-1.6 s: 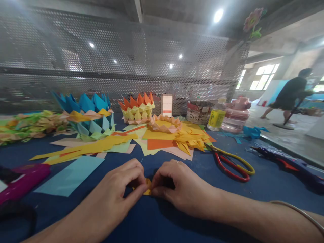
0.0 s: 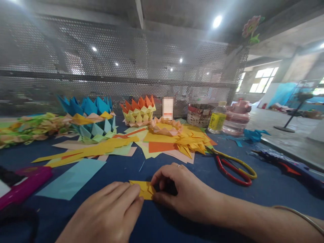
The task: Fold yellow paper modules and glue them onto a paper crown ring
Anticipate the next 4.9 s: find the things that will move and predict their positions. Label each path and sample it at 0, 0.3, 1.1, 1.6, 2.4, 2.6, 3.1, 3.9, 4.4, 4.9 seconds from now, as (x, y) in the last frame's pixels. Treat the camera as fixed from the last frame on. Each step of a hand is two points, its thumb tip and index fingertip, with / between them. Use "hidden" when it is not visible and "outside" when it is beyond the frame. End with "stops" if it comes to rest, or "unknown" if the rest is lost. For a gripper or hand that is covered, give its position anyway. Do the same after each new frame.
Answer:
folded yellow paper module: (144, 190) (151, 190) (147, 188) (144, 190) (142, 192) (144, 192) (171, 149) (157, 168) (134, 139) (125, 128)
left hand: (127, 201)/(140, 206) (132, 200)/(154, 196) (137, 198)/(160, 197) (143, 173)/(148, 174) (144, 167)/(148, 174) (141, 159)/(149, 166) (144, 173)/(148, 169) (166, 174)/(172, 160) (147, 138)/(145, 148) (136, 129)/(135, 135)
right hand: (157, 196)/(154, 187) (156, 196)/(154, 189) (156, 196)/(154, 189) (156, 197)/(155, 188) (156, 198)/(156, 194) (163, 188)/(161, 189) (177, 150)/(173, 149) (174, 156)/(168, 152) (179, 136)/(174, 135) (165, 127)/(169, 128)

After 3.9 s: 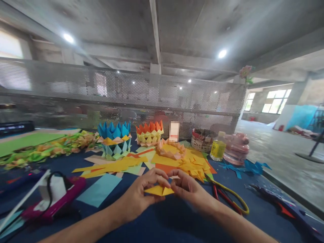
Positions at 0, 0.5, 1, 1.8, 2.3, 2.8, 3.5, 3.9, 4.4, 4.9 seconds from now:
folded yellow paper module: (159, 191) (146, 166) (140, 157) (150, 170) (147, 171) (148, 171) (144, 166) (143, 166) (146, 172) (147, 172)
peach paper crown ring: (171, 149) (171, 149) (169, 147) (159, 190) (152, 188) stops
blue hot glue gun: (289, 208) (289, 208) (289, 208) (289, 208) (282, 204) (296, 201) (201, 161) (177, 173) (173, 181) (173, 182)
left hand: (165, 197)/(171, 186) (155, 167)/(152, 173) (148, 159)/(146, 163) (153, 174)/(152, 176) (152, 176)/(150, 177) (152, 174)/(152, 175) (149, 159)/(148, 169) (146, 160)/(147, 168) (149, 163)/(150, 174) (150, 165)/(150, 176)
right hand: (172, 184)/(169, 179) (180, 163)/(176, 162) (169, 152)/(172, 152) (156, 207)/(156, 195) (276, 196)/(284, 203) (292, 209)/(297, 214) (199, 167)/(201, 175) (171, 180)/(170, 181) (169, 188)/(169, 193) (169, 189)/(167, 186)

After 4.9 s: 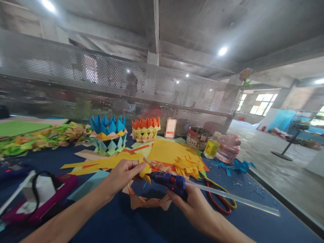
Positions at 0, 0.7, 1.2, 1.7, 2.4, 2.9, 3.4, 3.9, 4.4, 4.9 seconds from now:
folded yellow paper module: (145, 171) (145, 170) (144, 169) (142, 167) (140, 165) (148, 178) (148, 179) (150, 184) (151, 187) (154, 196)
peach paper crown ring: (148, 188) (148, 188) (148, 188) (148, 188) (148, 188) (148, 188) (148, 188) (148, 188) (146, 181) (147, 178)
blue hot glue gun: (172, 183) (172, 183) (172, 184) (187, 182) (205, 180) (259, 197) (261, 204) (264, 211) stops
left hand: (149, 164)/(148, 175) (149, 165)/(147, 174) (149, 161)/(146, 171) (148, 160)/(146, 169) (146, 158)/(144, 167) (152, 174)/(147, 185) (152, 175)/(147, 188) (153, 177)/(143, 193) (154, 182)/(150, 196) (152, 196)/(161, 199)

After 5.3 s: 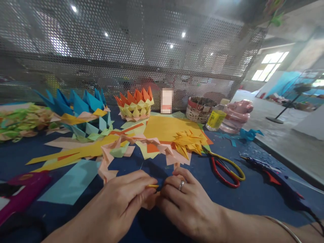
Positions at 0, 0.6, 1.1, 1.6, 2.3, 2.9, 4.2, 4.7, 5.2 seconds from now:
folded yellow paper module: (152, 186) (151, 184) (152, 187) (152, 191) (153, 191) (153, 192) (151, 196) (152, 204) (142, 178)
peach paper crown ring: (140, 169) (141, 174) (147, 176) (148, 178) (149, 180) (148, 180) (148, 177) (151, 170) (157, 169)
left hand: (150, 187)/(158, 195) (155, 183)/(144, 207) (158, 190)/(148, 208) (155, 196)/(160, 177) (152, 195)/(162, 170) (152, 195)/(161, 177) (143, 198)/(160, 182) (138, 197)/(165, 186) (134, 179)/(150, 162)
right hand: (160, 198)/(161, 204) (154, 193)/(163, 194) (157, 191)/(164, 194) (157, 194)/(165, 197) (156, 196)/(160, 196) (154, 205)/(159, 194) (154, 204)/(159, 200) (155, 200)/(153, 199) (180, 156)/(177, 153)

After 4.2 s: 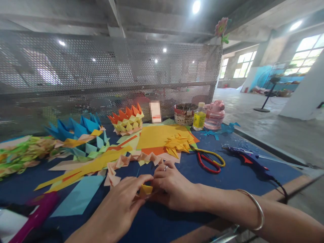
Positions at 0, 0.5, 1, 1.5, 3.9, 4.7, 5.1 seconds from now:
folded yellow paper module: (146, 191) (146, 195) (137, 178) (134, 180) stops
peach paper crown ring: (140, 175) (142, 168) (148, 168) (143, 168) (137, 176) stops
blue hot glue gun: (250, 160) (250, 160) (250, 160) (250, 160) hidden (170, 145) (171, 155)
left hand: (140, 195)/(153, 179) (135, 194)/(156, 179) (131, 181)/(143, 165) (135, 183)/(140, 164) (138, 142)/(140, 145) (131, 142)/(134, 144) (137, 146)/(140, 148)
right hand: (149, 198)/(154, 194) (149, 193)/(148, 193) (167, 154)/(165, 153) (180, 143)/(181, 143) unknown

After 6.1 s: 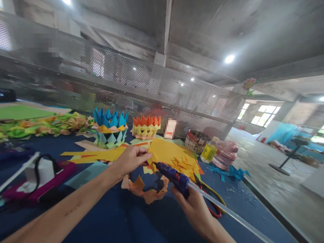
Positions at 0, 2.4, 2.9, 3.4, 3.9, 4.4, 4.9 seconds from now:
folded yellow paper module: (138, 184) (138, 184) (138, 184) (138, 184) (138, 184) (135, 200) (136, 199)
peach paper crown ring: (145, 183) (145, 183) (145, 183) (145, 183) (147, 184) (149, 173) (149, 173)
blue hot glue gun: (176, 179) (249, 203) (252, 206) (242, 204) (249, 211) stops
folded yellow paper module: (152, 161) (150, 156) (151, 158) (152, 161) (152, 165) (155, 178) (156, 185)
right hand: (172, 186)/(171, 186) (253, 212)/(248, 216) (255, 210)/(256, 224) (232, 200)/(232, 194) (152, 204)/(156, 193) (159, 202)/(156, 211) (158, 201)/(156, 208)

